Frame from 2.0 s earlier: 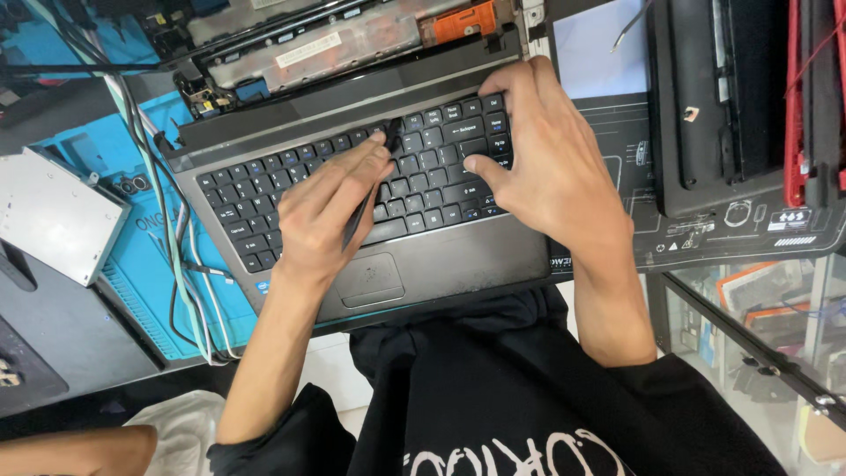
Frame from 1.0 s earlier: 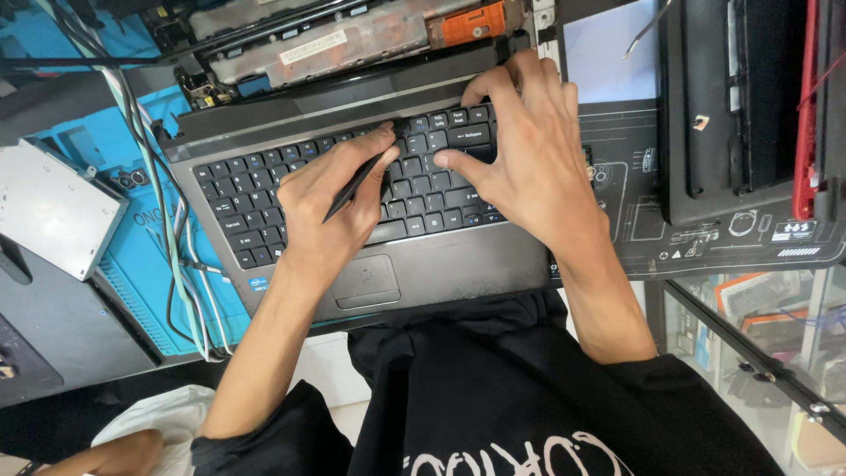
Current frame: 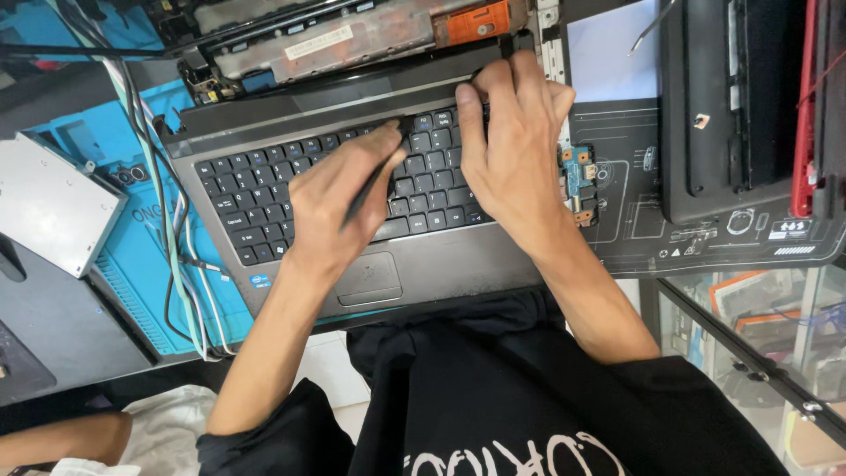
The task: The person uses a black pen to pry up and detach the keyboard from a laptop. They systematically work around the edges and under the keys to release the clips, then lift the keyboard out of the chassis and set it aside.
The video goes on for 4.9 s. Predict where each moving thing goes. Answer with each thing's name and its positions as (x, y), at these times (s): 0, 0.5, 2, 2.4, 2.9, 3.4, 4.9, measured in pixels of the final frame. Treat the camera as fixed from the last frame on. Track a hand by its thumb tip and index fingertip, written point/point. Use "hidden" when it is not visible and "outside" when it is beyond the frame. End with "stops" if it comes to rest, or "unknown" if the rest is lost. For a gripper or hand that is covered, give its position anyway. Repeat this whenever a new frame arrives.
black pen-like pry tool: (365, 186) (388, 200) (393, 205) (352, 192) (336, 158) (355, 202) (330, 79)
left hand: (399, 153)/(395, 137) (387, 166)/(386, 154) (402, 180)/(399, 158) (386, 158)/(386, 136) (378, 143)/(378, 126) (389, 166)/(390, 141) (371, 99)/(374, 95)
right hand: (465, 92)/(476, 88) (467, 92)/(478, 95) (446, 116)/(473, 109) (451, 141)/(473, 113) (445, 144)/(470, 111) (447, 139)/(468, 108) (437, 147)/(456, 112)

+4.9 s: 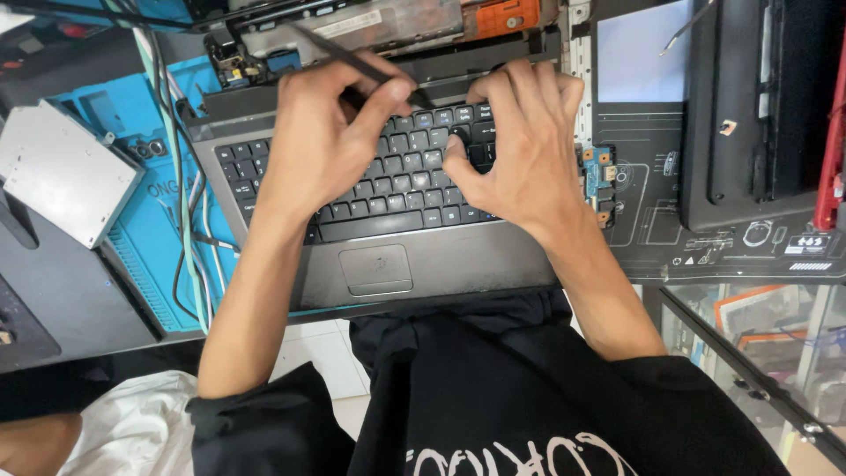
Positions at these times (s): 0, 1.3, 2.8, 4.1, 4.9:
black pen-like pry tool: (360, 65) (333, 204) (369, 193) (369, 202) (372, 149)
left hand: (399, 89)/(402, 84) (364, 169)/(362, 142) (377, 160)/(384, 126) (391, 168)/(397, 135) (404, 139)/(412, 111)
right hand: (459, 142)/(482, 108) (438, 136)/(470, 101) (438, 139)/(471, 100) (438, 136)/(471, 100) (436, 143)/(468, 103)

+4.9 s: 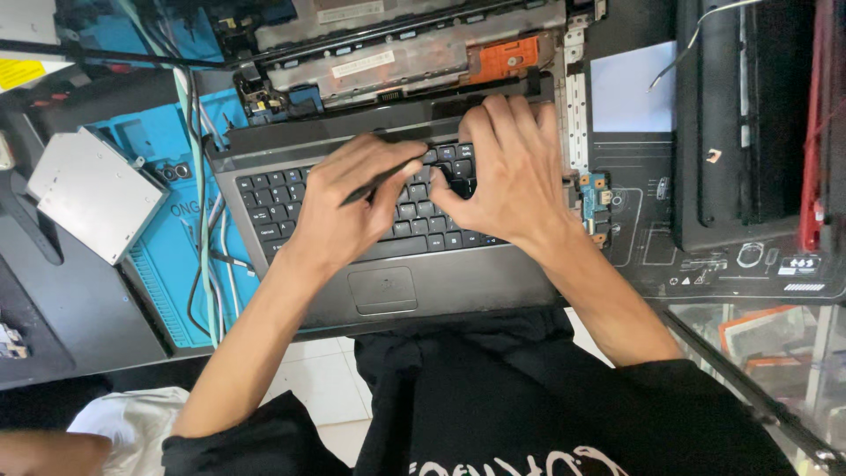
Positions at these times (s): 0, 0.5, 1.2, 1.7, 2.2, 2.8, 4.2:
black pen-like pry tool: (381, 177) (419, 83) (411, 73) (428, 70) (426, 79) (310, 223) (314, 221)
left hand: (410, 168)/(418, 144) (425, 130)/(418, 121) (411, 120)/(402, 109) (409, 124)/(406, 109) (405, 135)/(390, 131) (342, 200)/(341, 179) (346, 199)/(353, 171)
right hand: (438, 171)/(468, 136) (438, 169)/(465, 135) (427, 177)/(453, 134) (427, 178)/(452, 135) (426, 177)/(453, 136) (428, 180)/(453, 140) (427, 194)/(453, 142)

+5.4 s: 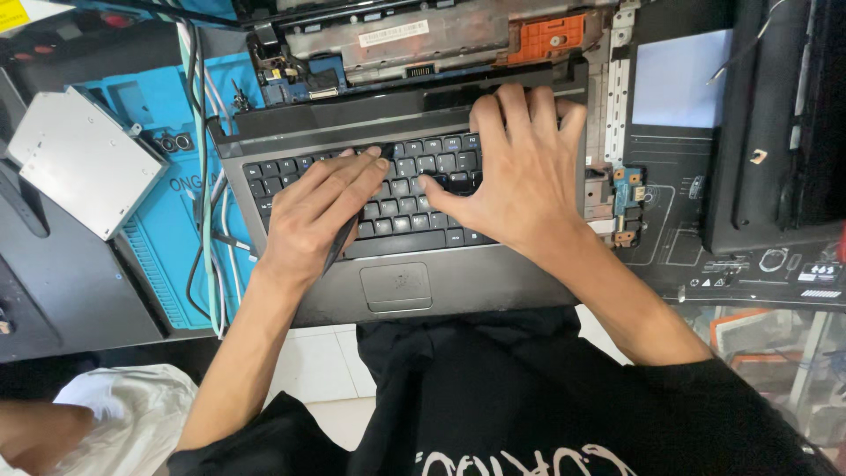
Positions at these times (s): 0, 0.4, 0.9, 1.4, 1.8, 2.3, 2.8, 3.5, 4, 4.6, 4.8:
black pen-like pry tool: (348, 225) (378, 224) (350, 203) (320, 153) (325, 75) (362, 72) (377, 70) (313, 102) (329, 254) (317, 254) (288, 233)
grey palmrest cover with touchpad: (397, 260) (398, 260) (398, 259) (398, 259) (397, 262) (399, 269) (398, 274) (396, 278) stops
left hand: (369, 194)/(383, 162) (378, 184)/(390, 156) (367, 185)/(385, 150) (366, 149)/(372, 128) (369, 117)/(363, 125) (387, 126)/(376, 136) (383, 124)/(364, 131) (327, 152)/(309, 159) (322, 221)/(322, 193) (321, 219)/(319, 190) (314, 203)/(310, 184)
right hand: (432, 184)/(482, 118) (431, 188)/(481, 118) (429, 189)/(481, 124) (428, 194)/(481, 133) (427, 195)/(480, 132) (396, 189)/(430, 136) (384, 187)/(415, 138) (377, 190)/(409, 145) (380, 191)/(412, 148) (383, 198)/(411, 150) (383, 199)/(410, 151)

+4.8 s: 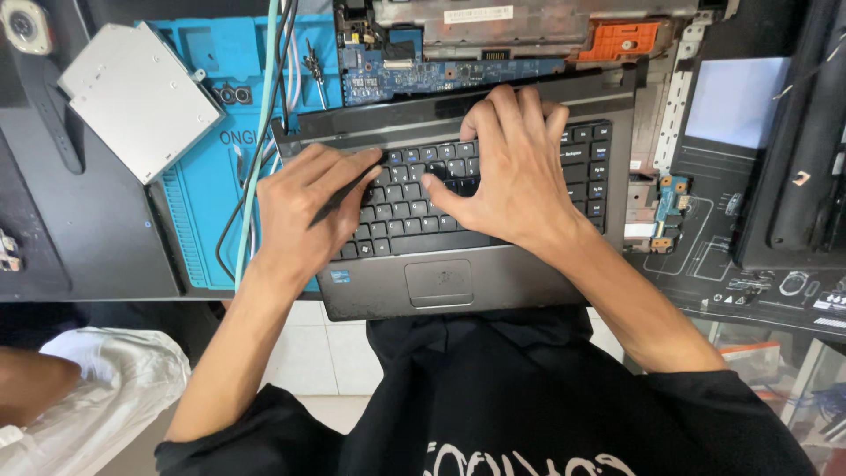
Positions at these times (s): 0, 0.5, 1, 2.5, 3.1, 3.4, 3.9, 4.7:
black pen-like pry tool: (341, 196) (331, 91) (346, 77) (259, 119) (256, 125) (216, 148) (223, 221) (196, 255)
black laptop keyboard: (453, 189) (450, 190) (454, 190) (462, 193) (464, 195) (466, 194) (457, 183) (386, 176)
left hand: (370, 170)/(372, 150) (368, 138)/(358, 142) (366, 134)/(350, 139) (305, 149)/(293, 147) (302, 155)/(295, 156) (270, 152)/(275, 149) (242, 183)/(247, 154) (214, 193)/(201, 234)
right hand: (431, 180)/(471, 134) (433, 185)/(467, 137) (386, 190)/(409, 145) (347, 192)/(371, 153) (345, 190)/(376, 158) (373, 187)/(389, 159) (368, 153)/(380, 124) (520, 157)/(517, 124)

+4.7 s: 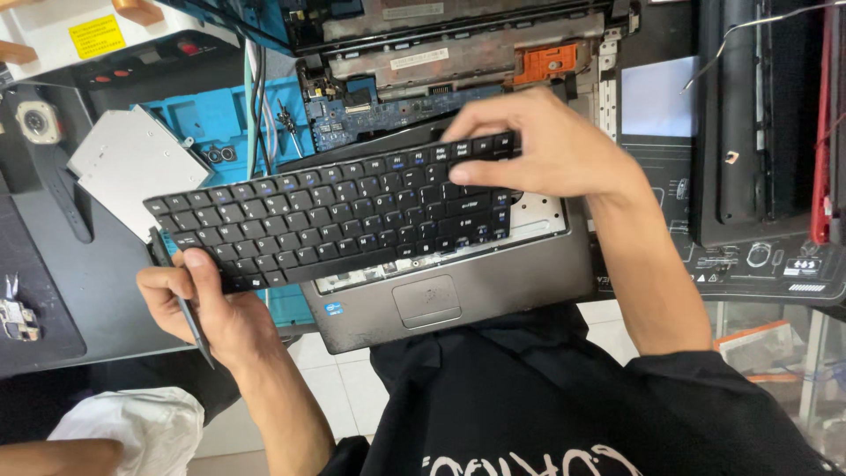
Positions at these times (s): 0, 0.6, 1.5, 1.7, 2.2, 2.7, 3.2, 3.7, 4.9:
black pen-like pry tool: (185, 311) (228, 281) (271, 279) (267, 247) (256, 146) (340, 290) (344, 277) (325, 257) (173, 316)
black laptop keyboard: (346, 213) (502, 220) (665, 215) (617, 210) (577, 256) (540, 267) (488, 259) (451, 238) (334, 284)
Acer laptop with dark lid: (434, 37) (434, 37) (434, 37) (434, 37) (462, 25) (477, 123) (480, 124) (479, 118) (480, 135)
left hand: (195, 252)/(188, 291) (263, 236)/(248, 269) (317, 185)/(288, 198) (266, 40)/(198, 40) (345, 59)/(322, 119) (401, 213)/(383, 260) (413, 222)/(378, 256) (412, 221)/(359, 240) (278, 262)/(205, 278)
right hand: (460, 177)/(454, 148) (665, 249)/(656, 219) (833, 245)/(782, 227) (775, 207)/(725, 188) (724, 220)/(680, 201) (679, 237)/(654, 215) (608, 222)/(585, 209) (554, 193)/(547, 177) (558, 212)/(563, 191)

